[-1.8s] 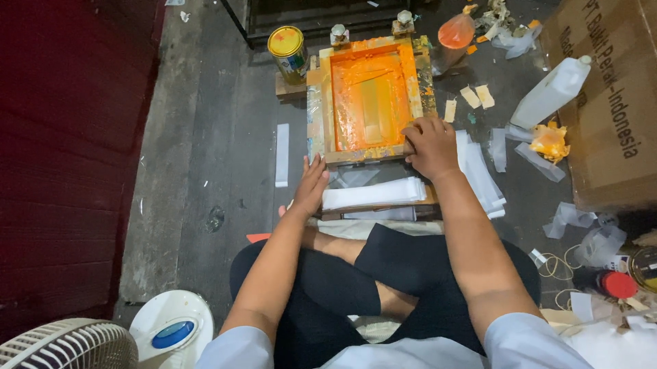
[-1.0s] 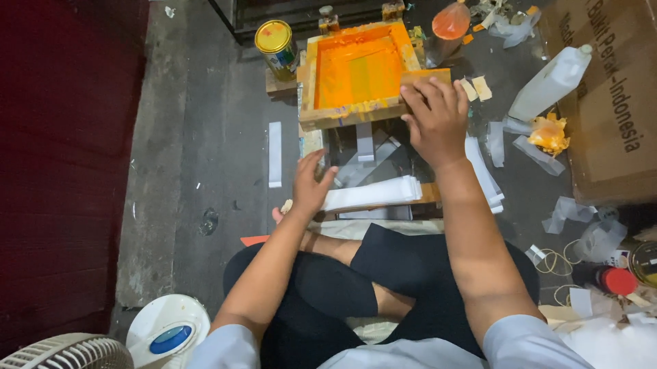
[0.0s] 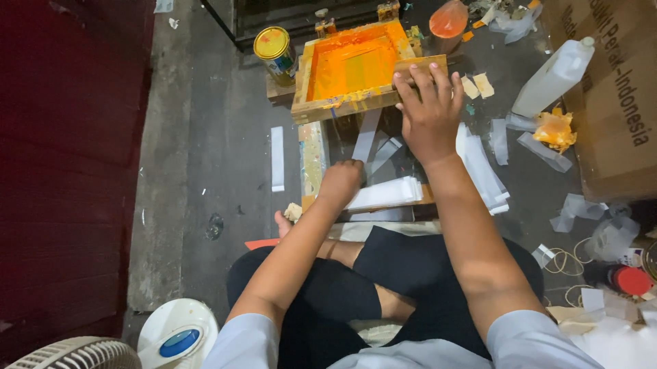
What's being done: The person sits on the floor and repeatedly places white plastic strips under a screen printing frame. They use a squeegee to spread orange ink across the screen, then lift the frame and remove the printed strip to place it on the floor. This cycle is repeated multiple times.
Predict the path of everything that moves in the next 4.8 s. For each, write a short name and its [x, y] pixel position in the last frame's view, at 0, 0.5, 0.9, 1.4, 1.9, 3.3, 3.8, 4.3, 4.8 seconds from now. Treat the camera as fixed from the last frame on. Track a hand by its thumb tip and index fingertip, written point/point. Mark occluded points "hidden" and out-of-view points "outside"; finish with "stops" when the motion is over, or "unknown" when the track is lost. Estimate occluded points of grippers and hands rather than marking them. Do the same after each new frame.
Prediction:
wooden screen printing frame with orange ink: [354, 69] [355, 79] [360, 96] stops
wooden squeegee: [421, 70] [421, 86] [417, 122] [417, 135] stops
translucent white plastic strip: [366, 136] [358, 172] [359, 178] [350, 161] [347, 147] [353, 159] [350, 160] [347, 150] [345, 155]
left hand: [350, 177]/[356, 172] [317, 189]/[325, 182] [314, 189]/[316, 179] [314, 183]/[312, 177] [322, 181]/[318, 175] [314, 193]/[318, 176] [323, 187]/[317, 172] [324, 186]/[316, 171] [332, 188]/[325, 175]
right hand: [406, 103]/[397, 78] [402, 123]/[395, 100] [400, 144]/[392, 122] [352, 182]/[349, 140] [337, 157]/[340, 165] [401, 119]/[396, 121] [393, 129]/[394, 121] [370, 138]/[371, 136] [343, 179]/[341, 174]

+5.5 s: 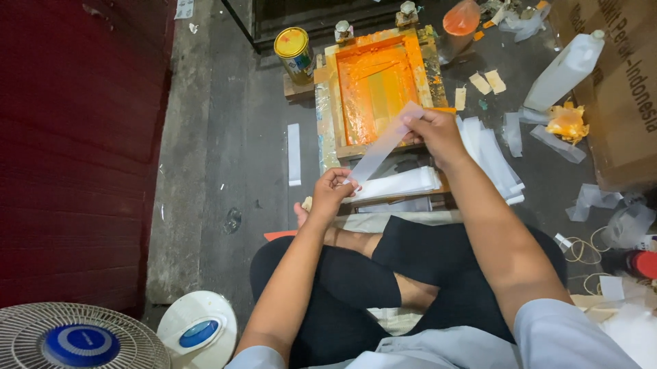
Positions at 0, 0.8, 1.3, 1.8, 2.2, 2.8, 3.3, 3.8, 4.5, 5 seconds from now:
translucent white plastic strip: [384, 146] [324, 135] [291, 144] [296, 151] [300, 153] [290, 153] stops
left hand: [356, 184]/[351, 173] [305, 180]/[303, 176] [284, 186]/[287, 181] [289, 182]/[289, 182] [288, 180]/[291, 180] [286, 165]/[279, 167] [342, 184]/[340, 171] [360, 196]/[357, 181] stops
right hand: [405, 119]/[405, 119] [334, 99]/[335, 98] [287, 110]/[283, 110] [298, 119]/[288, 122] [299, 124]/[291, 123] [281, 149]/[274, 139] [400, 152]/[395, 141] [428, 184]/[424, 166] stops

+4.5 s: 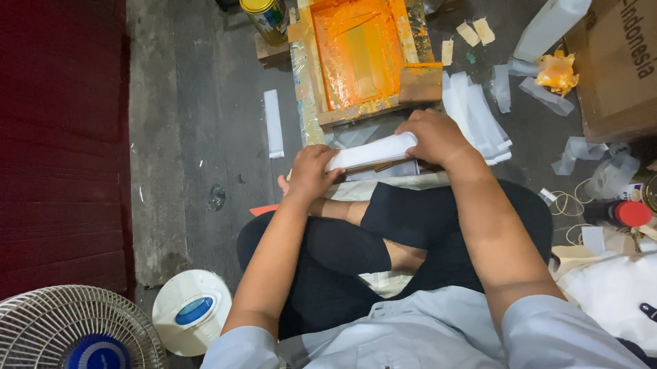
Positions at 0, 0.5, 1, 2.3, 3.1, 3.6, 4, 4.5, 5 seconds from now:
translucent white plastic strip: hidden [373, 150] [372, 149] [363, 135] [339, 135] [333, 132] [340, 108] [359, 100] [377, 113]
left hand: [341, 170]/[338, 151] [343, 168]/[339, 149] [342, 166]/[338, 148] [328, 155]/[320, 134] [301, 129]/[290, 116] [309, 123]/[298, 108] [345, 141]/[335, 115] [349, 148]/[341, 120] [359, 162]/[358, 140]
right hand: [409, 153]/[400, 136] [412, 151]/[404, 133] [413, 150]/[405, 133] [415, 136]/[406, 114] [383, 146]/[373, 135] [349, 148]/[347, 148] [353, 135]/[354, 135] [356, 119]/[358, 119] [389, 86]/[390, 86]

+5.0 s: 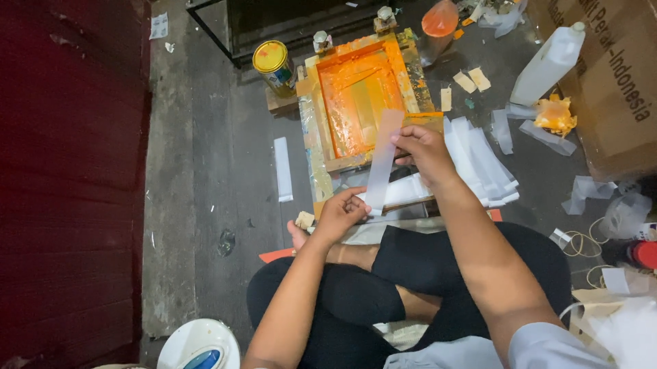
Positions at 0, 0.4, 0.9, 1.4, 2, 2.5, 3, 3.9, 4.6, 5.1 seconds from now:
translucent white plastic strip: [383, 162] [386, 166] [380, 171] [380, 161] [372, 151] [372, 151] [380, 158] stops
left hand: [368, 209]/[366, 187] [366, 212]/[366, 200] [361, 201]/[356, 200] [357, 198]/[351, 184] [352, 195]/[344, 178] [354, 197]/[346, 178] [357, 201]/[352, 180] [343, 195]/[337, 183] [338, 192]/[339, 188] [336, 199]/[340, 185]
right hand: [394, 139]/[395, 138] [403, 132]/[406, 130] [404, 128]/[402, 120] [412, 121]/[395, 120] [358, 177]/[360, 158] [374, 166]/[377, 151] [401, 144]/[402, 132] [420, 139]/[416, 129] [417, 136]/[415, 132] [414, 139]/[418, 128]

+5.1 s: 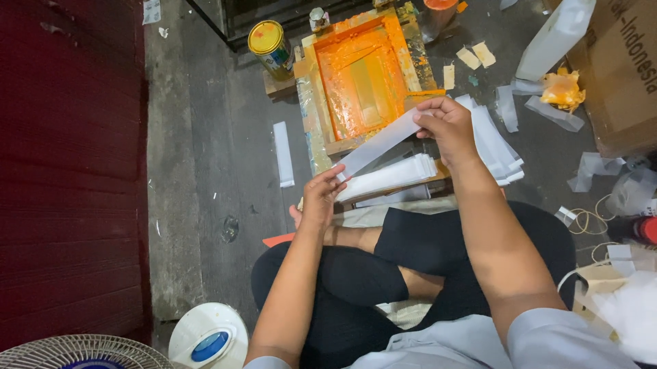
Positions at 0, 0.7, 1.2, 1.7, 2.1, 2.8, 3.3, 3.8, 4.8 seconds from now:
wooden screen printing frame with orange ink: [361, 80] [361, 80] [361, 80] [361, 80] [361, 80] [361, 80] [359, 68] [350, 44] [351, 39]
wooden squeegee: [421, 99] [421, 99] [421, 99] [421, 99] [421, 99] [420, 100] [420, 73] [413, 23] [423, 12]
translucent white plastic strip: [380, 144] [385, 138] [385, 139] [381, 143] [371, 136] [350, 166] [346, 171] [357, 135] [369, 106]
left hand: [336, 182]/[341, 167] [347, 177]/[339, 162] [349, 181]/[341, 165] [347, 181]/[339, 164] [335, 180]/[328, 166] [329, 186]/[320, 175] [330, 189]/[321, 178] [349, 169]/[343, 153] [379, 139]/[370, 131]
right hand: [415, 117]/[419, 106] [369, 145]/[373, 137] [375, 139]/[379, 136] [413, 110]/[411, 109] [411, 97]/[404, 97] [409, 137]/[399, 103] [406, 116]/[405, 91] [399, 61]/[398, 35] [401, 56]/[398, 25]

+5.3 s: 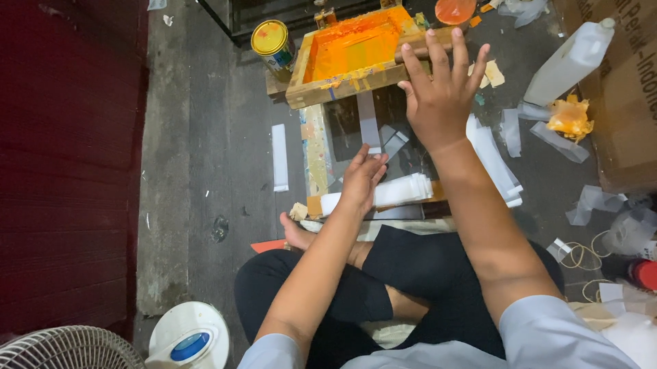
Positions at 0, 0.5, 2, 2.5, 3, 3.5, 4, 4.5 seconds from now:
wooden screen printing frame with orange ink: [354, 53] [357, 67] [359, 92] stops
wooden squeegee: [426, 45] [424, 71] [360, 79] [351, 117] [342, 95] [347, 103] stops
translucent white plastic strip: [369, 122] [368, 141] hidden hidden hidden hidden hidden hidden
left hand: [379, 156]/[367, 147] [334, 192]/[324, 163] [324, 164]/[319, 170] stops
right hand: [404, 77]/[403, 48] [403, 108]/[403, 82] [353, 89]/[352, 79] [371, 133]/[356, 116] [356, 105]/[353, 96] [362, 123]/[351, 98] [353, 105]/[356, 104] [356, 114]/[356, 100]

